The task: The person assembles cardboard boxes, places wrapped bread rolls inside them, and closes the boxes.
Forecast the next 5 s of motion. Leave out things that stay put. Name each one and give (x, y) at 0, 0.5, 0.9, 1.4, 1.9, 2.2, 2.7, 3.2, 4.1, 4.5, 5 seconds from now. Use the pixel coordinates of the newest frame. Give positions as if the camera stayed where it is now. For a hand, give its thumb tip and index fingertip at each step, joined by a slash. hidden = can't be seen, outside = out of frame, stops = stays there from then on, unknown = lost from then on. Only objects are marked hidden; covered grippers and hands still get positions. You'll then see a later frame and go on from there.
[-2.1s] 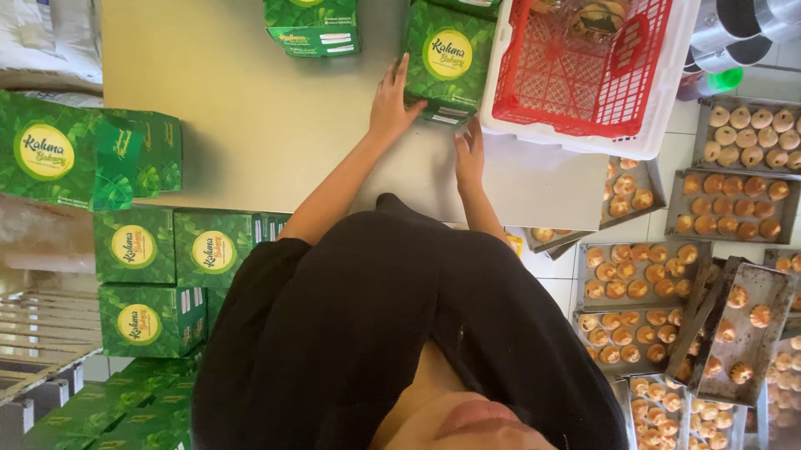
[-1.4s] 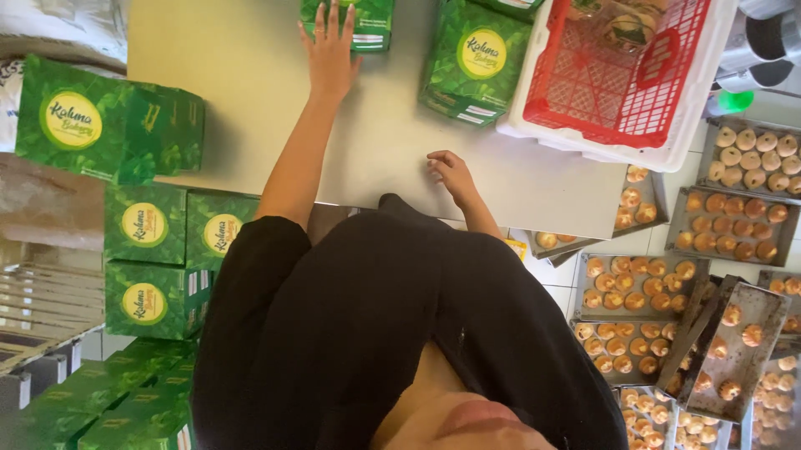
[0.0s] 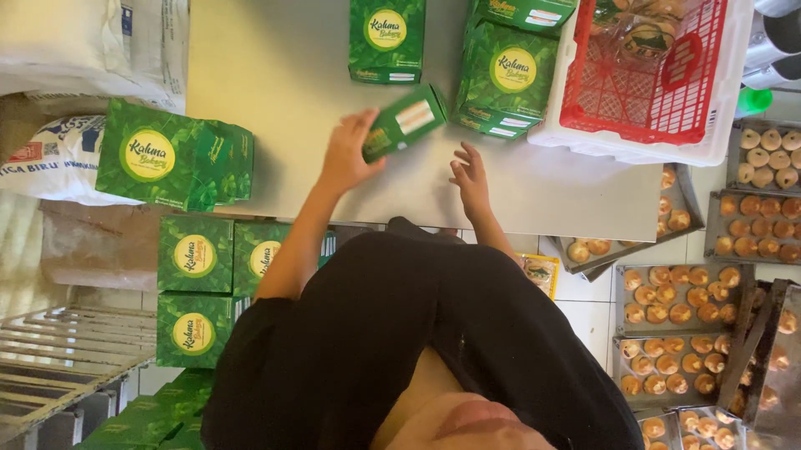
green bakery box: (404, 122) (431, 156) (428, 158) (429, 159) (421, 163) (423, 160) (422, 180) (428, 180) (448, 174) (438, 168) (419, 169)
plastic-wrapped bread roll: (647, 40) (647, 40) (647, 40) (647, 40) (647, 40) (647, 40) (647, 40) (647, 40) (732, 31) (734, 57) (545, 191)
left hand: (381, 157)/(372, 105) (418, 185)/(410, 143) (418, 185)/(409, 142) (418, 182)/(407, 142) (382, 145)/(358, 121) (363, 132)/(354, 119) (334, 143)/(353, 139) (336, 172)/(352, 158) (364, 167)/(366, 154) (355, 152)/(358, 139) (349, 137)/(347, 122)
right hand: (454, 163)/(463, 144) (440, 167)/(470, 135) (432, 173)/(468, 134) (434, 175)/(474, 136) (455, 203)/(484, 167) (476, 200)/(496, 165) (491, 194)/(488, 179) (537, 208)/(515, 195) (662, 56)/(665, 45) (661, 67)/(687, 44) (486, 183)/(481, 156)

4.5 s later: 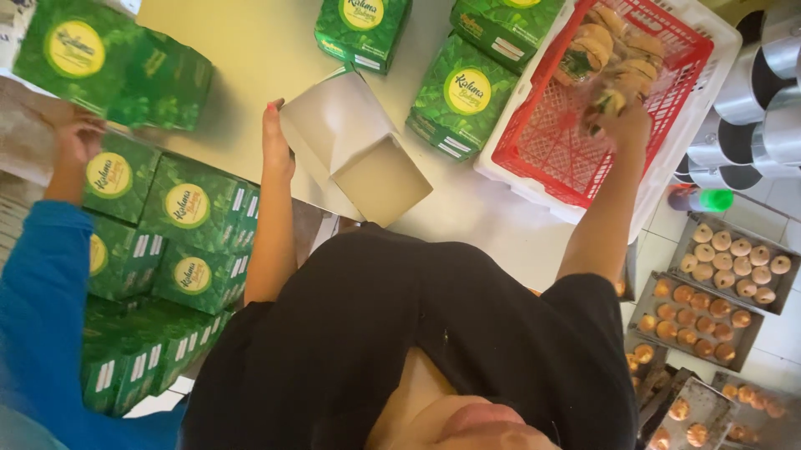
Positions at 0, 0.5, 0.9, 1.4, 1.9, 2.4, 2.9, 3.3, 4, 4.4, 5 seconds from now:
green bakery box: (358, 153) (334, 146) (331, 144) (348, 145) (389, 187) (454, 209) (515, 223) (521, 227) (514, 230) (510, 221) (524, 219)
plastic-wrapped bread roll: (608, 106) (380, 153) (347, 186) (347, 178) (370, 209) (430, 223) (487, 225) hidden hidden hidden hidden
left hand: (268, 107)/(284, 100) (263, 90)/(272, 77) (276, 86)/(284, 68) (310, 139)/(296, 110) (342, 188)/(344, 160) (413, 195)/(421, 177) (478, 201)/(496, 184) (498, 192)/(516, 175) (490, 194)/(515, 178) (503, 201)/(502, 186) (511, 224)/(507, 208)
right hand: (592, 118)/(619, 104) (384, 174)/(387, 147) (341, 177)/(339, 172) (358, 167)/(347, 156) (374, 213)/(378, 193) (437, 229)/(441, 209) (496, 233)/(505, 213) (515, 235)/(521, 230) (552, 262)/(536, 256) (529, 244)/(540, 239) (525, 240)/(542, 239)

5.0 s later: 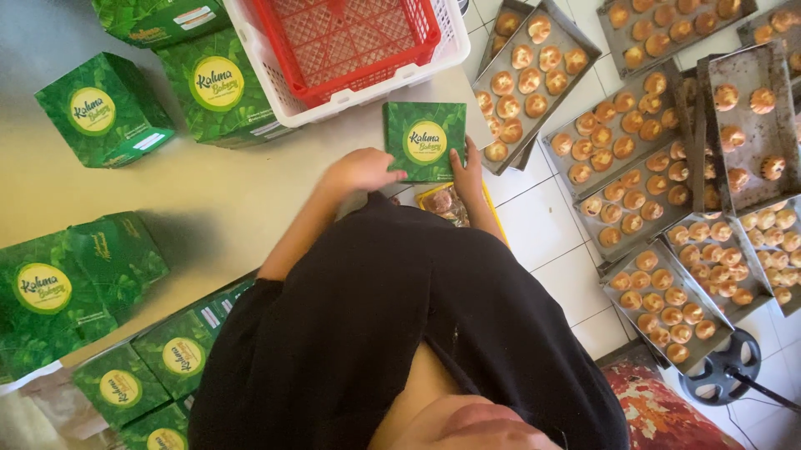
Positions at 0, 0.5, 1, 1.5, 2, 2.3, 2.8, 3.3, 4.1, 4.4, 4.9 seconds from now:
green bakery box: (425, 143) (431, 142) (402, 155) (345, 189) (308, 202) (302, 200) (288, 205) (260, 143) (240, 80) stops
left hand: (405, 171)/(393, 156) (373, 250)/(400, 199) (238, 285)/(236, 249) (186, 351)/(159, 329) (145, 330)/(79, 315) (133, 303)/(61, 294) (275, 258)/(261, 230) (211, 231)/(166, 192) (155, 148)/(154, 154) (165, 146)/(162, 152) (174, 146)/(122, 118)
right hand: (452, 150)/(468, 134) (456, 151)/(471, 136) (428, 160)/(440, 141) (365, 187)/(366, 161) (320, 195)/(319, 170) (309, 190)/(312, 169) (298, 200)/(305, 181) (289, 161)/(301, 133) (260, 187)/(257, 170) (268, 225)/(260, 210) (273, 225)/(267, 208)

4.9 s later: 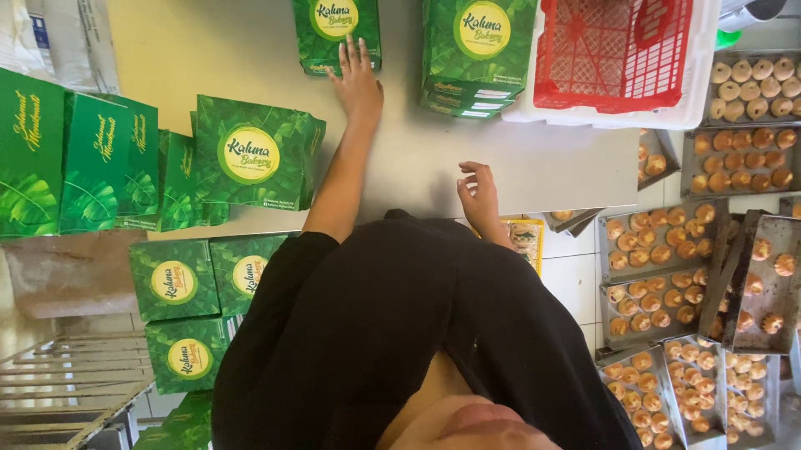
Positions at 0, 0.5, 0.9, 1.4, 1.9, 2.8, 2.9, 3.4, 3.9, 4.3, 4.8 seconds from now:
green bakery box: (337, 27) (361, 76) (405, 176) (431, 192) (470, 190) (543, 183) (547, 182) (546, 180) (494, 177) (470, 183) (470, 182)
left hand: (378, 80)/(360, 37) (395, 128)/(383, 90) (391, 171)/(363, 142) (396, 183)/(384, 168) (438, 183)/(417, 167) (493, 186)/(499, 154) (499, 197)/(503, 154) (509, 204)/(511, 163) (480, 215)/(459, 179) (465, 222)/(436, 195) (464, 214)/(434, 186)
right hand: (459, 182)/(463, 165) (454, 184)/(455, 167) (451, 184)/(458, 166) (464, 185)/(469, 177) (510, 186)/(510, 180) (593, 167)/(569, 162) (599, 161)/(575, 156) (615, 162)/(598, 159) (638, 9)/(629, 6) outside outside

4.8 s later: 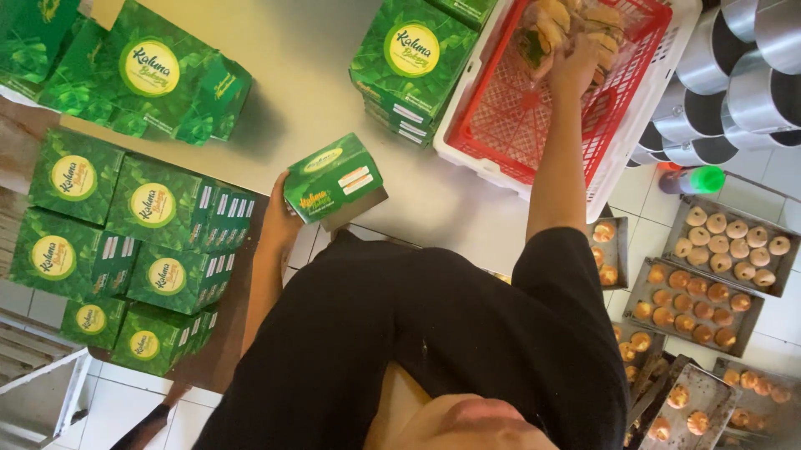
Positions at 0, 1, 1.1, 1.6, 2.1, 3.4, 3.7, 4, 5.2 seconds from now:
green bakery box: (334, 183) (349, 173) (348, 172) (352, 168) (361, 172) (362, 178) (362, 177) (366, 174) (365, 167)
plastic-wrapped bread roll: (593, 56) (394, 198) (372, 195) (330, 196) (340, 201) hidden hidden hidden hidden
left hand: (314, 211)/(290, 171) (303, 193)/(285, 150) (299, 194)/(284, 149) (294, 191)/(280, 146) (290, 197)/(279, 149) (302, 208)/(297, 169) (296, 203)/(299, 169) (293, 196)/(301, 164) (299, 183)/(296, 150)
right hand: (559, 44)/(574, 36) (421, 182)/(422, 182) (392, 183)/(395, 183) (340, 180)/(344, 170) (348, 196)/(356, 171) (393, 192)/(397, 192) (394, 201)/(395, 195) (395, 205)/(397, 198) (375, 211)/(390, 206)

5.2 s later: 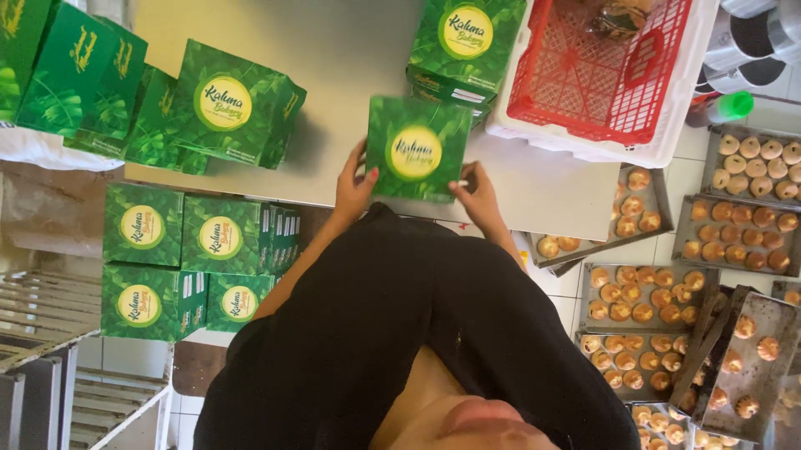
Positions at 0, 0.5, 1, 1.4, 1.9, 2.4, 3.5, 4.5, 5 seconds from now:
green bakery box: (446, 100) (446, 100) (446, 100) (446, 100) (451, 95) (424, 143) hidden hidden hidden
green bakery box: (463, 41) (463, 41) (463, 41) (463, 41) (465, 74) (435, 132) hidden hidden hidden
green bakery box: (417, 150) (461, 29) (467, 19) (467, 19) (457, 25) (403, 81) (359, 179) (363, 206) (304, 279)
green bakery box: (449, 109) (449, 109) (449, 109) (449, 99) (442, 110) (418, 152) hidden hidden hidden
left hand: (378, 170)/(365, 138) (410, 29)/(407, 11) (391, 14)/(411, 12) (405, 67)/(409, 70) (398, 86)/(399, 84) (366, 149)/(366, 142) (340, 209)/(337, 198) (348, 218)/(354, 209) (297, 282)/(307, 271)
right hand: (449, 187)/(462, 180) (470, 155)/(465, 153) (464, 138)/(473, 122) (464, 129)/(477, 113) (462, 141)/(476, 113) (452, 165)/(449, 144) (405, 182)/(404, 183) (356, 205)/(355, 209) (331, 240)/(329, 243)

